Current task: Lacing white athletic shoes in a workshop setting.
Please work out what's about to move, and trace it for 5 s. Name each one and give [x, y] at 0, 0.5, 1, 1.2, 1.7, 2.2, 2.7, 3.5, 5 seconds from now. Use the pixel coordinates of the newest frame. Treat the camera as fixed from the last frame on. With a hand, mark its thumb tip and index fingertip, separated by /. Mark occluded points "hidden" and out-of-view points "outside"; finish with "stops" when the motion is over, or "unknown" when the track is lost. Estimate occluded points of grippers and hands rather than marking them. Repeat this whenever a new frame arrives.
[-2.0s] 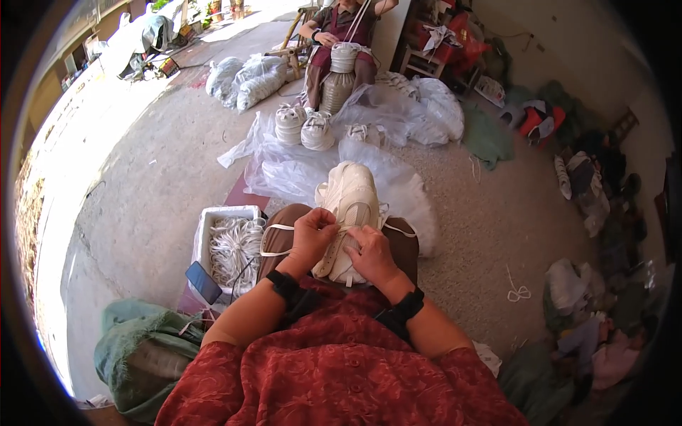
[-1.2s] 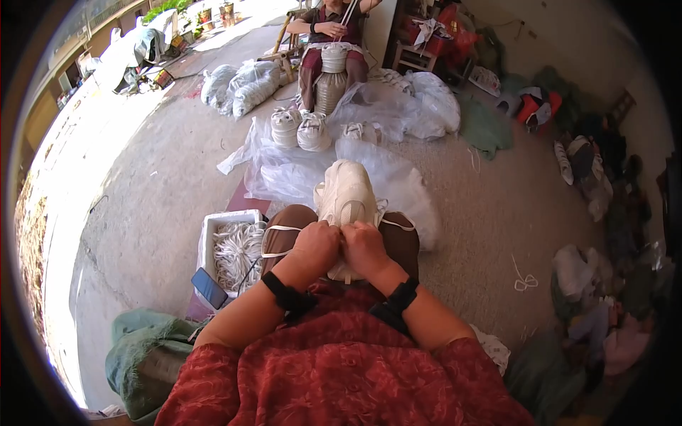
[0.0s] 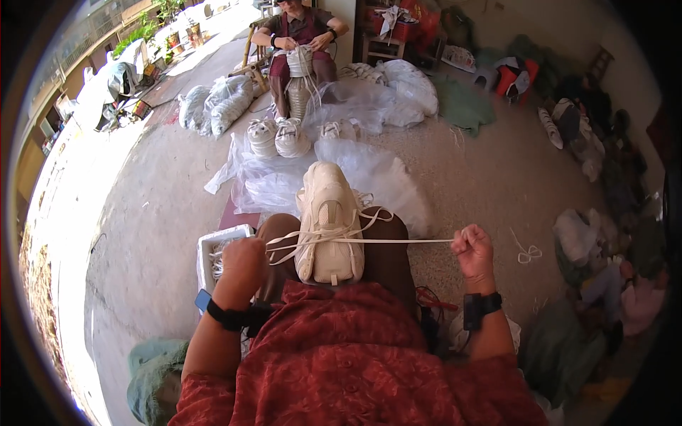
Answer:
left hand: [260, 255]/[256, 258] [234, 259]/[236, 253] [316, 226]/[313, 226] [318, 226]/[320, 229] [314, 238]/[305, 237] [309, 234]/[306, 238] [321, 244]/[308, 243] [269, 270]/[264, 272] [170, 296]/[168, 300]
right hand: [469, 230]/[470, 239] [408, 245]/[408, 235] [349, 227]/[350, 223] [347, 230]/[347, 236] [341, 239]/[355, 247] [346, 236]/[355, 241] [378, 245]/[383, 238] [422, 251]/[427, 248] [521, 260]/[523, 263]

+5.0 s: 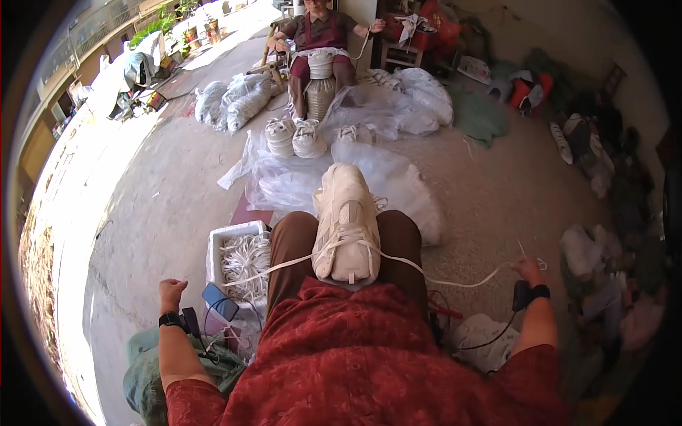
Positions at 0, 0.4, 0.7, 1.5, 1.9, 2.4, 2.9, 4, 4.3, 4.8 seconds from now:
left hand: [180, 284]/[178, 288] [323, 259]/[324, 262] [324, 230]/[330, 226] [316, 235]/[318, 238] [330, 236]/[329, 243] [336, 236]/[330, 241] [329, 244]/[330, 241] [303, 250]/[299, 253] [183, 292]/[178, 292] [329, 240]/[324, 234]
right hand: [530, 271]/[531, 275] [382, 272]/[383, 268] [378, 251]/[382, 250] [366, 237]/[373, 237] [368, 248]/[375, 247] [357, 245]/[360, 246] [341, 245]/[345, 243] [462, 251]/[460, 261] [499, 287]/[500, 291] [376, 231]/[376, 231]

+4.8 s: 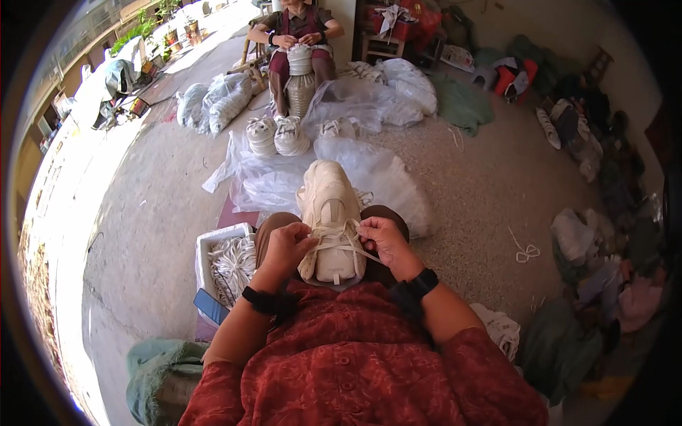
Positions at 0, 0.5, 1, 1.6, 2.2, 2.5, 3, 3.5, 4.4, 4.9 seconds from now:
left hand: [311, 241]/[306, 236] [316, 233]/[316, 244] [317, 242]/[313, 247] [307, 235]/[305, 231] [234, 239]/[234, 254] [244, 266]/[237, 266] [168, 282]/[168, 280] [155, 308]/[150, 312] [301, 253]/[297, 253] [309, 255]/[309, 260]
right hand: [359, 229]/[358, 229] [356, 236]/[359, 248] [362, 249]/[361, 255] [353, 256]/[355, 254] [424, 242]/[427, 234] [419, 253]/[422, 252] [508, 250]/[509, 252] [509, 268]/[511, 269] [356, 242]/[364, 242] [351, 240]/[360, 241]

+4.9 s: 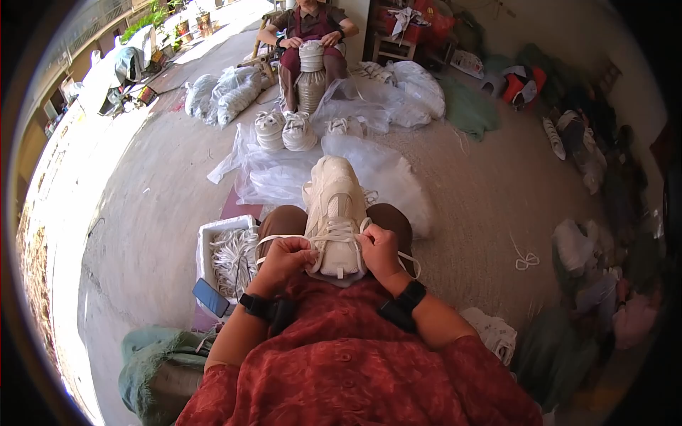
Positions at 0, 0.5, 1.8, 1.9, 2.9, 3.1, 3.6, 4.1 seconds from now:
left hand: [313, 249]/[313, 254] [320, 241]/[315, 240] [315, 244]/[315, 242] [333, 246]/[334, 238] [329, 251]/[326, 253] [328, 240]/[325, 241] [327, 251]/[322, 252] [333, 248]/[332, 248]
right hand: [355, 236]/[364, 238] [362, 246]/[364, 242] [350, 285]/[353, 282] [375, 298]/[379, 295] [348, 265]/[347, 263] [349, 258]/[347, 257] [366, 247]/[362, 250] [366, 250]/[363, 255]

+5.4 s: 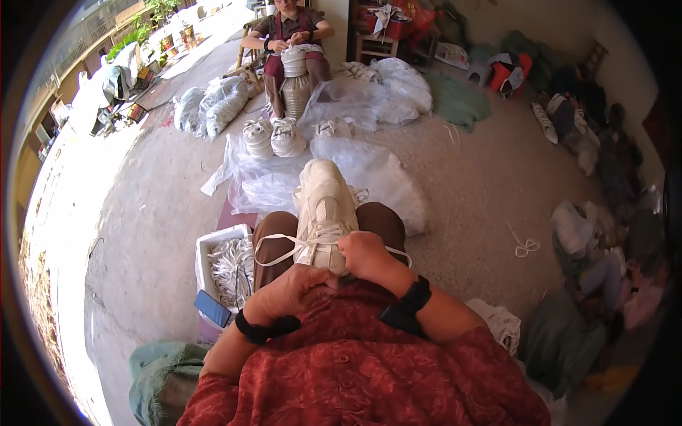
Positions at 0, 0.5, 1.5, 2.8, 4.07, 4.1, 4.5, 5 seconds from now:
left hand: [331, 290]/[330, 288] [338, 295]/[338, 293] [303, 241]/[301, 242] [308, 245]/[300, 237] [295, 236]/[293, 246] [292, 232]/[293, 244] [287, 251]/[279, 262] [245, 296]/[231, 299]
right hand: [343, 254]/[343, 252] [335, 256]/[338, 252] [338, 254]/[338, 250] [353, 234]/[353, 239] [367, 239]/[369, 240] [370, 239]/[370, 238] [448, 241]/[454, 232] [441, 254]/[446, 256]

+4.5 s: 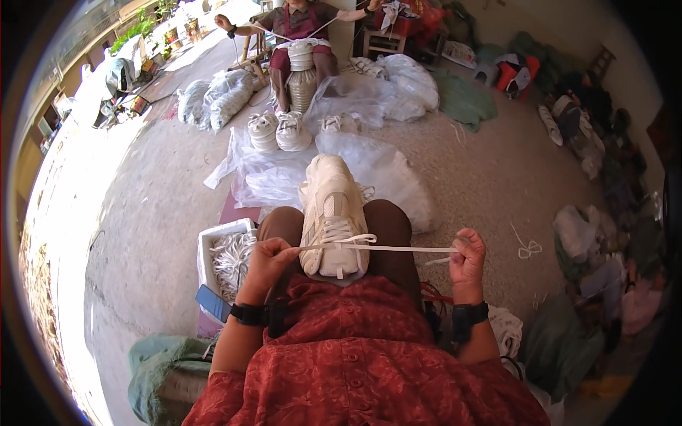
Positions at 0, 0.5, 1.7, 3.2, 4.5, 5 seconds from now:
left hand: [294, 247]/[286, 257] [251, 292]/[236, 295] [250, 262]/[248, 264] [258, 260]/[255, 262] [239, 237]/[238, 242] [188, 296]/[188, 296]
right hand: [457, 241]/[463, 232] [450, 254]/[455, 257] [354, 244]/[355, 245] [350, 240]/[358, 246] [385, 246]/[388, 247] [491, 254]/[495, 258]

